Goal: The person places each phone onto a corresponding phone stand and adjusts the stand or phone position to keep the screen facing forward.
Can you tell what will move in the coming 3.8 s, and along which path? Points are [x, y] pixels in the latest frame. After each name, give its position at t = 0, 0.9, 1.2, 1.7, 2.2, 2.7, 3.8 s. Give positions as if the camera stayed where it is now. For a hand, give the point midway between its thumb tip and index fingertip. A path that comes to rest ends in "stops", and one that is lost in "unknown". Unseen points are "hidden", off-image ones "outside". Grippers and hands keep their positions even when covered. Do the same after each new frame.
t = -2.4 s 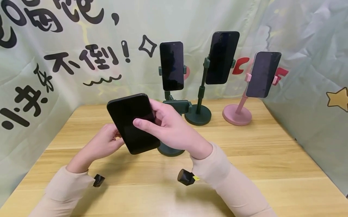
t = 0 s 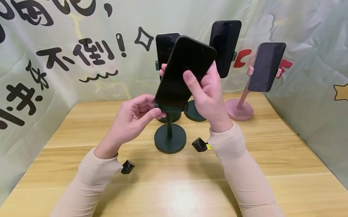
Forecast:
black smartphone: [185, 73] [185, 79] [181, 82] [179, 81] [178, 83] [171, 97] [175, 99]
right hand: [190, 63] [188, 71] [184, 74] [191, 60] [187, 65] [178, 82] [182, 84]

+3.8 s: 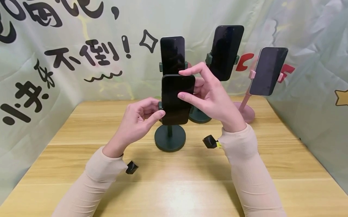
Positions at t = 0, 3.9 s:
left hand: [168, 111] [160, 105]
right hand: [185, 85] [176, 124]

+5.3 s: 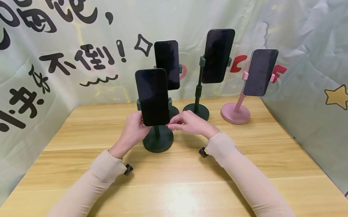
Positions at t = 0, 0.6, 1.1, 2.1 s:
black smartphone: [153, 97] [126, 88] [109, 84] hidden
dark green phone stand: [157, 130] [137, 123] [122, 118] hidden
left hand: [152, 122] [135, 114] [118, 109] unknown
right hand: [172, 129] [177, 129] [180, 129] unknown

